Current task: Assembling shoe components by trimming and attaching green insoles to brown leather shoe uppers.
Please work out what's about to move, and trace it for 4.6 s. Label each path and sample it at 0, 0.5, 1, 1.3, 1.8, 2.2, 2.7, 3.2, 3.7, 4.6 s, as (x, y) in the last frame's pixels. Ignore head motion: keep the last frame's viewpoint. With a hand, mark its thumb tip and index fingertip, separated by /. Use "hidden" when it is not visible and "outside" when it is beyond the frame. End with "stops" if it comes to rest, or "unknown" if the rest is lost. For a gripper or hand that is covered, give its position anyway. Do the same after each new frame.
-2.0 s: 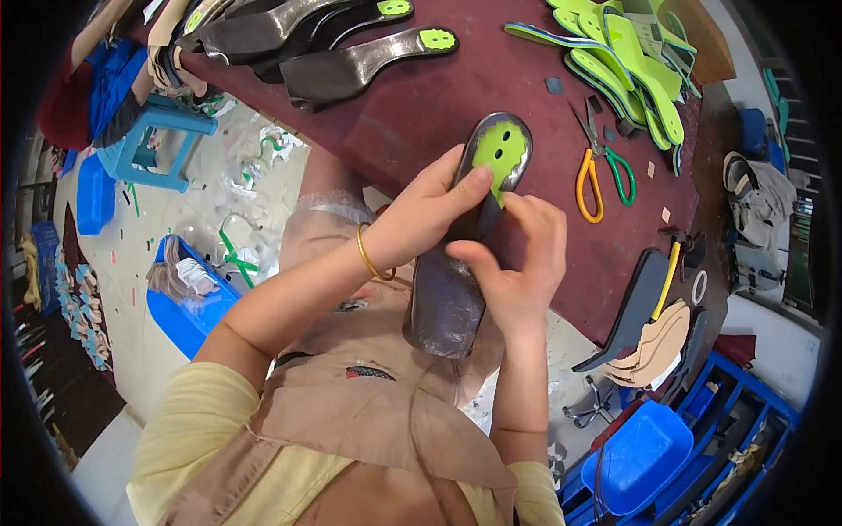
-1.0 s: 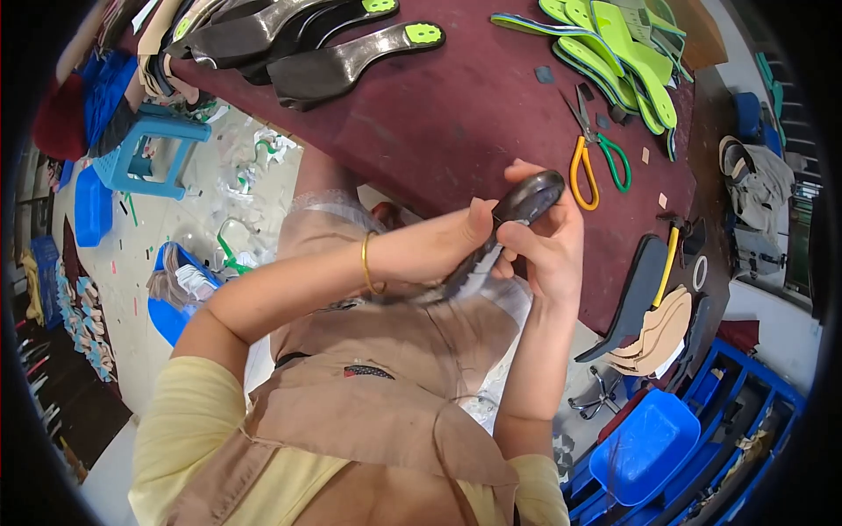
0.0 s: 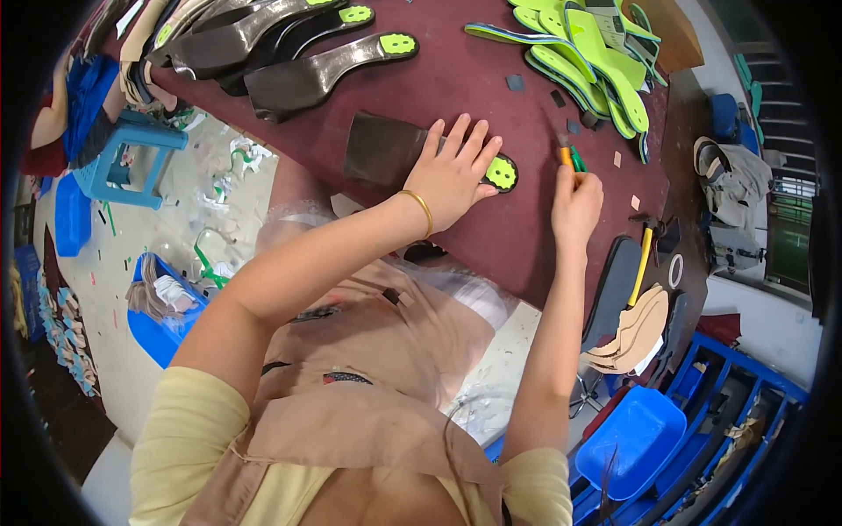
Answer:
brown leather-wrapped insole: (428, 155) (423, 163) (420, 161) (412, 160) (309, 59) (305, 43) stops
scissors with green and yellow handles: (570, 156) (550, 118) (462, 102) (468, 101) (531, 150) (551, 162) stops
brown leather piece with gray backing: (612, 289) (612, 289) (612, 289) (612, 289) (612, 289) (607, 295) (608, 290) (604, 440) (657, 445) (456, 100)
left hand: (493, 191)/(499, 139) (415, 133)/(383, 95) (384, 145)/(372, 116) (384, 152)/(373, 118) (280, 59)/(272, 19) (481, 139)/(497, 96) (613, 278)/(614, 270) (604, 294)/(617, 265) (579, 290)/(591, 248) (549, 56)/(561, 45)
right hand: (559, 170)/(579, 177) (561, 147)/(531, 148) (479, 129)/(445, 132) (481, 134)/(451, 138) (541, 172)/(564, 168) (609, 257)/(615, 265) (613, 271)/(611, 271) (611, 507)/(615, 498) (638, 442)/(643, 435) (604, 90)/(611, 65)

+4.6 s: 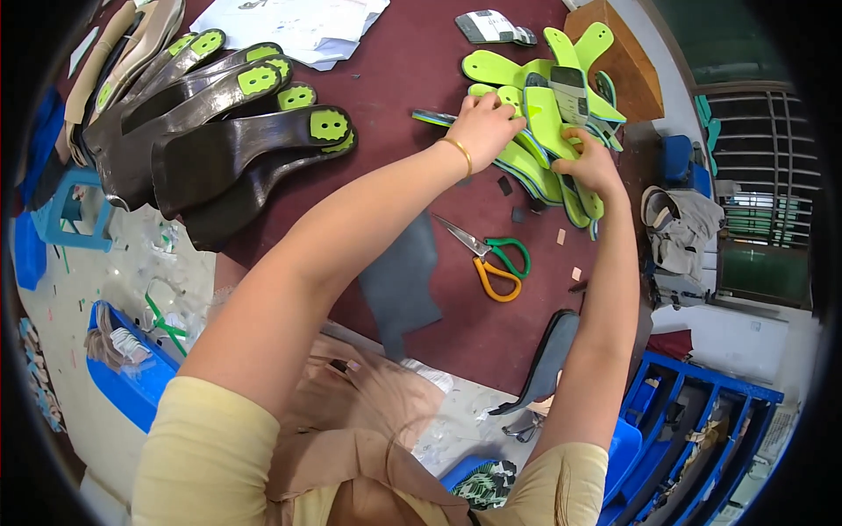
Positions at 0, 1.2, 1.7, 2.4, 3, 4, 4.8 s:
brown leather piece with gray backing: (400, 279) (400, 279) (400, 279) (400, 279) (400, 279) (366, 359) (357, 335)
green insole with white and gray underside: (553, 135) (491, 272) (376, 286) (329, 272) (281, 264) (427, 344) (413, 343)
left hand: (502, 135)/(516, 122) (353, 230)/(460, 291) (341, 303)/(398, 300) (291, 298)/(346, 276) (242, 252)/(306, 268) (381, 296)/(409, 280) (378, 339)/(421, 326)
right hand: (556, 168)/(566, 136) (587, 214)/(592, 179) (371, 383)/(372, 383) (339, 351)/(350, 346) (303, 386)/(309, 381) (382, 392)/(416, 357) (379, 368)/(402, 342)

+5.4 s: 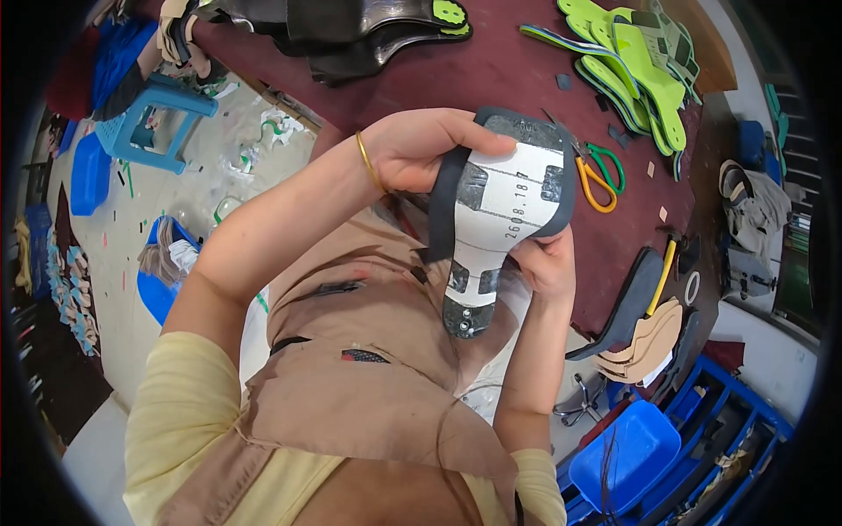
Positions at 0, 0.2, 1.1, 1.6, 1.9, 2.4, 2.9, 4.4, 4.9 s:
brown leather piece with gray backing: (447, 197) (440, 195) (444, 175) (596, 215) (525, 188) (504, 160) (513, 158) (495, 175) (468, 213)
green insole with white and gray underside: (493, 224) (487, 222) (486, 187) (511, 171) (490, 175) (479, 152) (482, 141) (477, 158) (461, 185)
left hand: (508, 137)/(532, 150) (513, 143)/(531, 155) (507, 135)/(543, 161) (418, 69)/(459, 120) (489, 105)/(521, 137) (398, 65)/(451, 125) (490, 173)/(503, 169) (477, 198)/(476, 202) (455, 227)/(458, 224)
right hand: (505, 244)/(501, 211) (509, 253)/(505, 207) (507, 227)/(505, 175) (436, 199)/(476, 176) (460, 218)/(478, 185) (441, 192)/(455, 172) (485, 193)/(492, 165) (524, 176)/(513, 203) (528, 173)/(501, 157)

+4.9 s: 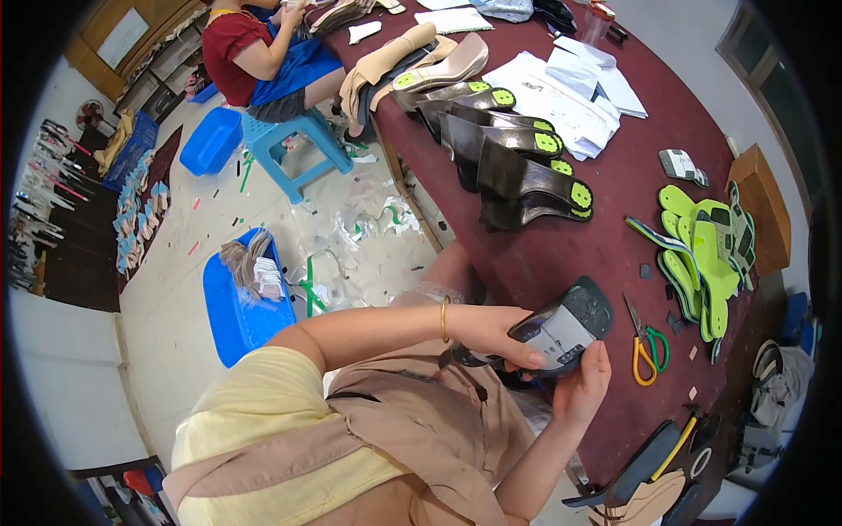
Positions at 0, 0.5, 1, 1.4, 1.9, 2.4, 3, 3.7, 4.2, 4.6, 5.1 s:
scissors with green and yellow handles: (642, 338) (642, 338) (642, 338) (642, 338) (642, 338) (642, 338) (642, 338) (642, 338) (642, 338) (644, 332) (567, 375)
brown leather piece with gray backing: (563, 359) (526, 321) (541, 326) (545, 300) (561, 317) (599, 301) (592, 321) (531, 330) (522, 366) (493, 348) (477, 351)
green insole with white and gray underside: (553, 338) (546, 327) (554, 323) (565, 303) (584, 324) (600, 303) (598, 324) (551, 335) (532, 355) (498, 343) (479, 348)
left hand: (542, 366)/(539, 365) (536, 360)/(541, 352) (548, 347)/(555, 342) (558, 339)/(571, 326) (582, 340)/(593, 337) (593, 324)/(591, 335) (602, 342)/(616, 338) (578, 351)/(570, 329) (580, 330)/(578, 324) (560, 295)/(554, 307) (555, 280)/(546, 305)
right hand: (599, 342)/(584, 325) (615, 337)/(593, 326) (565, 347)/(554, 352) (585, 317)/(575, 340) (606, 339)/(585, 338) (604, 370)/(618, 354) (614, 375)/(609, 388) (596, 377)/(594, 381) (572, 345)/(567, 346) (652, 352)/(655, 341) (529, 395)/(581, 347)

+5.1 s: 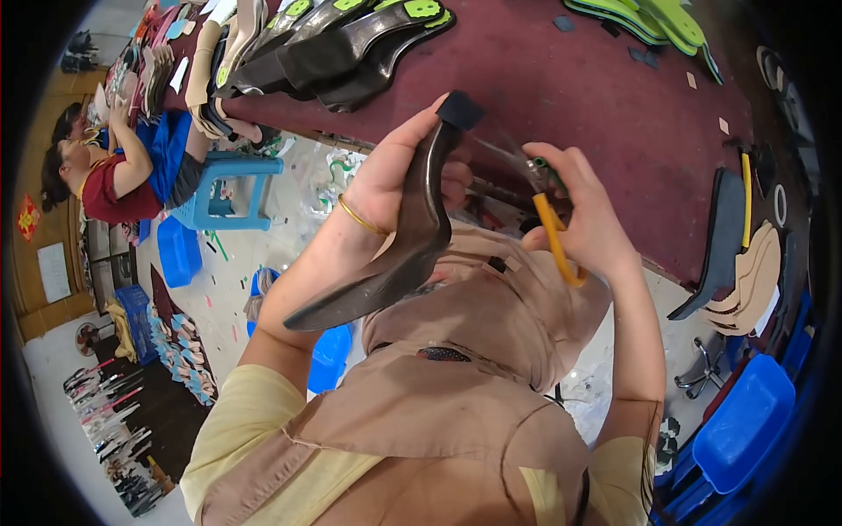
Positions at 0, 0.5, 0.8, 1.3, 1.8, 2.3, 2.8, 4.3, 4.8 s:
scissors with green and yellow handles: (539, 184) (526, 163) (516, 163) (597, 46) stops
brown leather piece with gray backing: (418, 230) (433, 238) (434, 243) (442, 216) (448, 230) (447, 200) (436, 202) (443, 205) (454, 204)
green insole with white and gray underside: (418, 226) (433, 234) (434, 237) (441, 209) (436, 199) (437, 182) (429, 185) (439, 192) (450, 191)
left hand: (440, 99)/(449, 128) (457, 109)/(467, 141) (465, 125)/(476, 150) (406, 81)/(454, 108) (383, 104)/(434, 118) (366, 100)/(410, 103) (376, 100)/(420, 125) (411, 108)/(440, 109) (381, 93)/(442, 107)
right hand: (525, 234)/(539, 142) (525, 181)/(527, 136) (510, 199)/(516, 142) (472, 133)/(469, 123) (450, 198)/(455, 195) (452, 165)/(455, 154) (453, 166)/(457, 158) (442, 155)/(454, 138) (454, 153)/(457, 132)

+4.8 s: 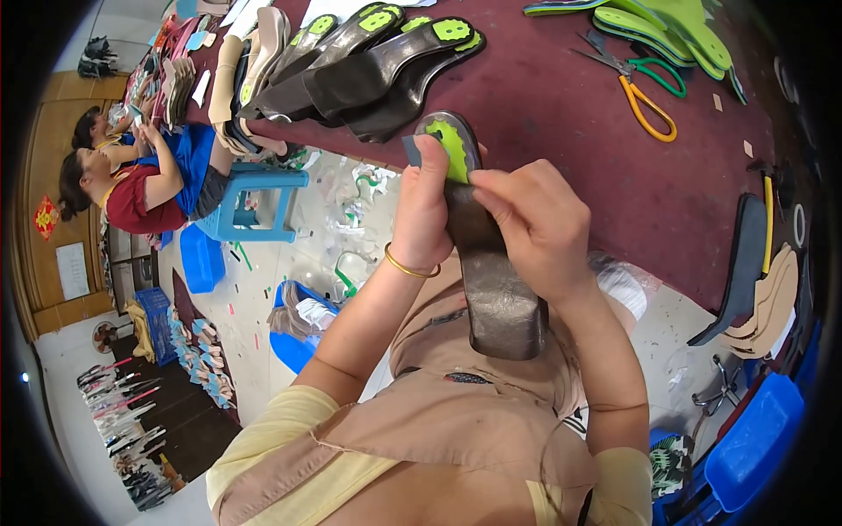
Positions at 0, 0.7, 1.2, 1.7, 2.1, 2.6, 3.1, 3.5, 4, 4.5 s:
scissors with green and yellow handles: (628, 74) (628, 74) (628, 74) (628, 74) (628, 74) (657, 81) (596, 50) (557, 36) (500, 43) (516, 65)
brown leather piece with gray backing: (484, 250) (534, 224) (592, 202) (567, 277) (534, 122) (523, 131) (523, 126) (516, 127) (504, 131) (499, 132)
green insole with white and gray underside: (480, 237) (546, 216) (577, 202) (574, 284) (539, 122) (530, 131) (528, 125) (522, 127) (510, 127) (505, 128)
left hand: (411, 134)/(472, 145) (523, 143)/(574, 180) (580, 144)/(589, 167) (593, 279)/(614, 312) (581, 150)/(545, 92) (579, 145)/(552, 89) (490, 128)/(452, 89) (483, 115)/(449, 94) (464, 123)/(462, 126) (473, 124)/(467, 132)
right hand: (485, 198)/(489, 179) (561, 156)/(546, 119) (567, 247)/(592, 148) (613, 188)/(565, 127) (642, 107)/(662, 78) (667, 94)/(665, 99) (617, 65)/(592, 84) (572, 56)/(544, 78) (504, 50)/(504, 75) (539, 72)/(515, 99)

